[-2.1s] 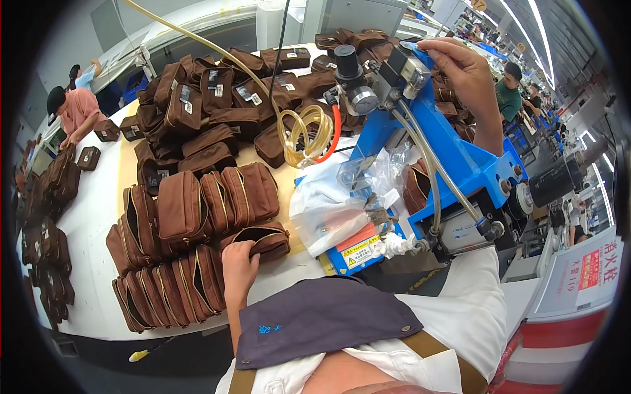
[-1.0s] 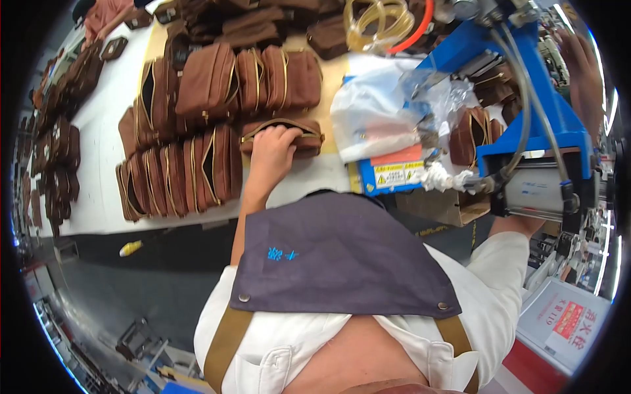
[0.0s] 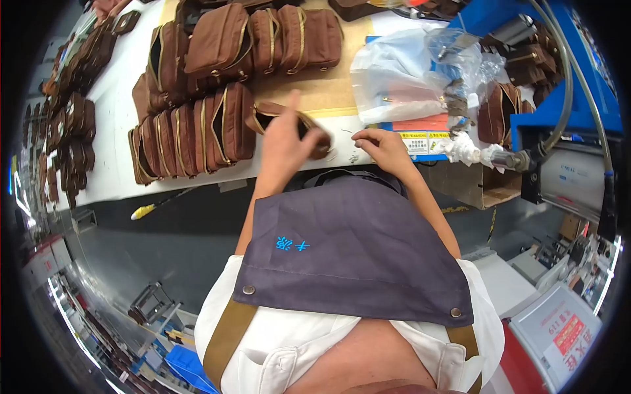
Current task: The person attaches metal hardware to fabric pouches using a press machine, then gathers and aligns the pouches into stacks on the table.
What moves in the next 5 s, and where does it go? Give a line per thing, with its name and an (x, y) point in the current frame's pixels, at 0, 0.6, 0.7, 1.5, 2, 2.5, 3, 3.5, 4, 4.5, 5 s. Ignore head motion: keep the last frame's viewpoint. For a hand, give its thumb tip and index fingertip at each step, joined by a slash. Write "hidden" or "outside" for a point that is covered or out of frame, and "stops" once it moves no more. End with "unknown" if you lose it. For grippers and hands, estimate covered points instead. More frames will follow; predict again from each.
brown zippered fabric pouch: (289, 130) (298, 125) (299, 127) (387, 174) (438, 204) (466, 180) (460, 172) (455, 172) (460, 182) (540, 185) hidden
small gold metal clasp: (352, 136) (346, 125) (346, 126) (393, 158) (452, 192) (474, 160) (478, 154) hidden hidden hidden hidden
left hand: (316, 131)/(298, 95) (346, 132)/(336, 129) (344, 134)/(336, 130) (387, 164)/(388, 157) (449, 189)/(451, 184) (475, 151)/(470, 149) (477, 145)/(470, 144) (477, 146)/(470, 142) (441, 93)/(446, 84) (341, 55)/(338, 37) (344, 59)/(330, 35)
right hand: (360, 143)/(357, 140) (352, 123)/(352, 120) (351, 126)/(351, 122) (393, 167)/(399, 122) (442, 208)/(450, 186) (477, 171)/(484, 148) (477, 167)/(482, 142) (473, 171)/(477, 141) (478, 193)/(494, 174) (549, 188)/(559, 183) (525, 153)/(537, 147)

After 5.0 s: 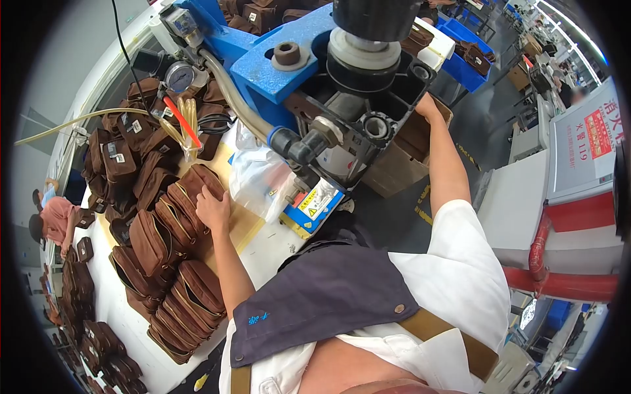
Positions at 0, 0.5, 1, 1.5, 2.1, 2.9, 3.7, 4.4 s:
brown zippered fabric pouch: (185, 204) (192, 190) (237, 245) (244, 255) (243, 267) (218, 242) (221, 236) (219, 243)
left hand: (225, 193)/(204, 186) (186, 209)/(173, 202) (212, 262)/(211, 257) (227, 252)/(223, 248) (268, 275)/(256, 248) (225, 237)/(218, 232) (253, 238)/(243, 225) (244, 231)/(242, 231)
right hand: (407, 100)/(412, 83) (399, 130)/(400, 123) (276, 190)/(274, 185) (271, 192)/(273, 190) (350, 117)/(346, 112) outside outside (334, 222)/(336, 218)

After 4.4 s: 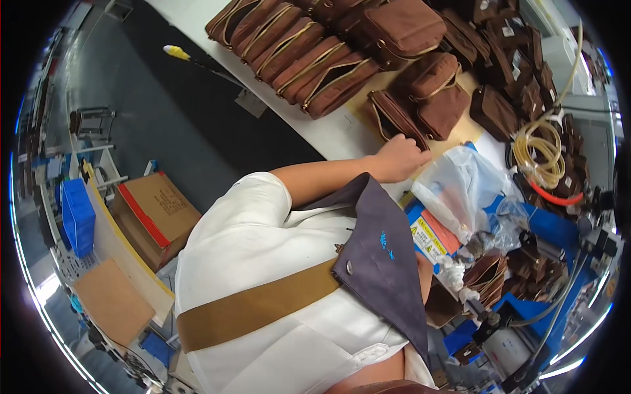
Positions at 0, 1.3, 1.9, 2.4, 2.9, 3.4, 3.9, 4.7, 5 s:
brown zippered fabric pouch: (397, 120) (368, 145) (379, 141) (376, 135) (382, 143) (385, 144) (415, 165) (427, 297) (435, 293)
small gold metal clasp: hidden hidden (411, 185) (405, 196) (398, 189) (396, 186) (446, 193) (441, 296) (452, 291)
left hand: (415, 165)/(416, 162) (372, 164)/(374, 150) (399, 184)/(406, 174) (377, 150)/(400, 132) (384, 177)/(403, 165) (396, 179)/(406, 178) (439, 194)/(442, 188) (444, 292)/(445, 288) (458, 287)/(456, 284)
right hand: (404, 257)/(405, 255) (419, 168)/(419, 168) (414, 187)/(411, 182) (407, 196)/(406, 193) (400, 192)/(399, 189) (398, 188)/(400, 185) (445, 196)/(452, 187) (430, 299)/(445, 288) (440, 297)/(458, 286)

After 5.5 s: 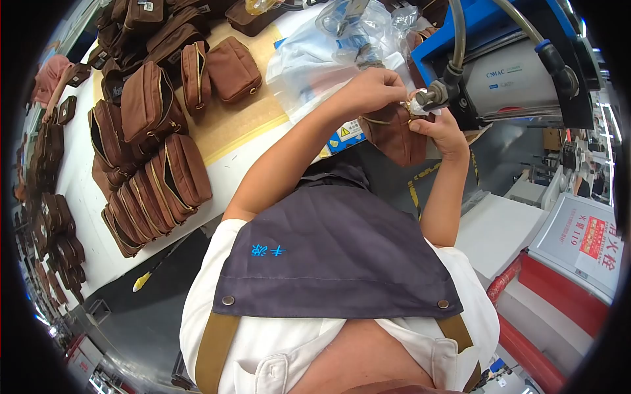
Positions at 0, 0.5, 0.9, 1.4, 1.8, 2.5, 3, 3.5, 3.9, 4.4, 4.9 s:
brown zippered fabric pouch: (396, 133) (396, 132) (393, 133) (462, 157) (520, 86) hidden hidden hidden hidden hidden hidden
brown zippered fabric pouch: (234, 69) (234, 69) (234, 69) (234, 69) (234, 69) (235, 66) (240, 93) (254, 121) (255, 121) (249, 111) (232, 130)
left hand: (404, 98)/(400, 97) (405, 95)/(402, 100) (407, 96)/(403, 96) (244, 71)/(239, 66) (234, 101)/(222, 84) (248, 92)/(238, 75) (225, 127)/(224, 122) (233, 133)/(216, 122) (237, 126)/(223, 112) (253, 131)/(253, 111) (211, 134)/(204, 122)
right hand: (410, 126)/(412, 96) (411, 123)/(409, 100) (388, 134)/(408, 107) (488, 160)/(491, 138) (523, 96)/(535, 96) (474, 106)/(475, 101) (374, 98)/(380, 89) (361, 101)/(363, 93) (364, 86)/(366, 84) (362, 83)/(363, 81) (415, 27)/(414, 22)

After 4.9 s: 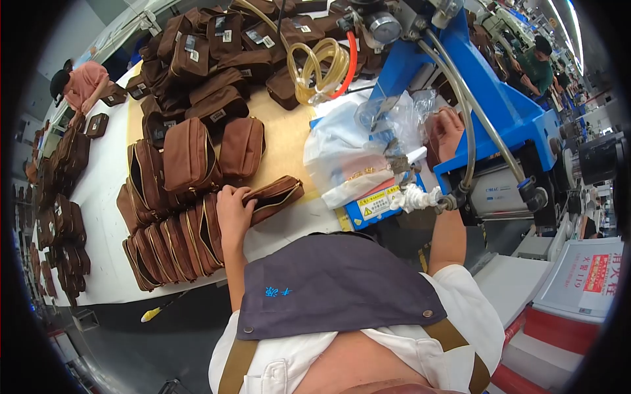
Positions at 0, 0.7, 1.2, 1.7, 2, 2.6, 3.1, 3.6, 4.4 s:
left hand: (251, 202)/(246, 190) (261, 185)/(257, 177) (258, 183)/(256, 174) (279, 195)/(269, 181) (282, 197)/(272, 184) (285, 204)/(274, 184) (281, 200)/(269, 176) (304, 216)/(306, 209) (314, 206)/(316, 197)
right hand: (434, 117)/(433, 111) outside outside outside outside (496, 52)/(500, 28) (396, 236)/(391, 231) (332, 204)/(329, 196) (319, 198)/(322, 189)

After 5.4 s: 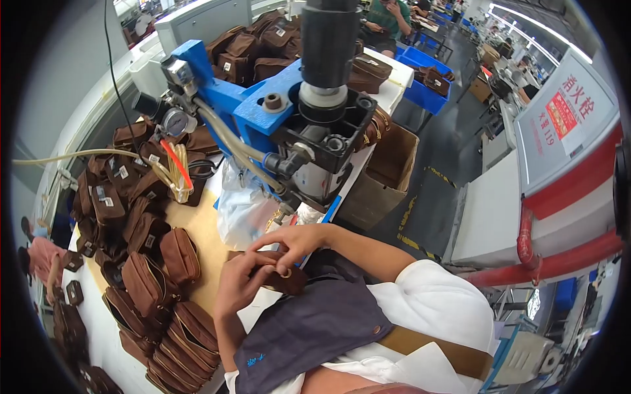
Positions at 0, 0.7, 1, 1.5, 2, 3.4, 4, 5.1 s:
brown zippered fabric pouch: (276, 273) (330, 244) (326, 237) (324, 229) (323, 229) (353, 248) (340, 254) (336, 253)
small gold metal clasp: hidden (320, 231) (317, 223) (312, 212) hidden (335, 239) (332, 241) (317, 234)
left hand: (270, 268)/(268, 264) (314, 226)/(307, 226) (306, 212)/(308, 221) (304, 203)/(304, 205) (303, 199)/(306, 201) (342, 245)/(339, 239) (328, 236)/(327, 232) (307, 225)/(315, 219)
right hand: (280, 274)/(253, 251) (328, 248)/(325, 228) (325, 237)/(325, 217) (318, 218)/(309, 201) (316, 215)/(310, 200) (347, 255)/(333, 225) (336, 257)/(314, 224) (331, 261)/(313, 211)

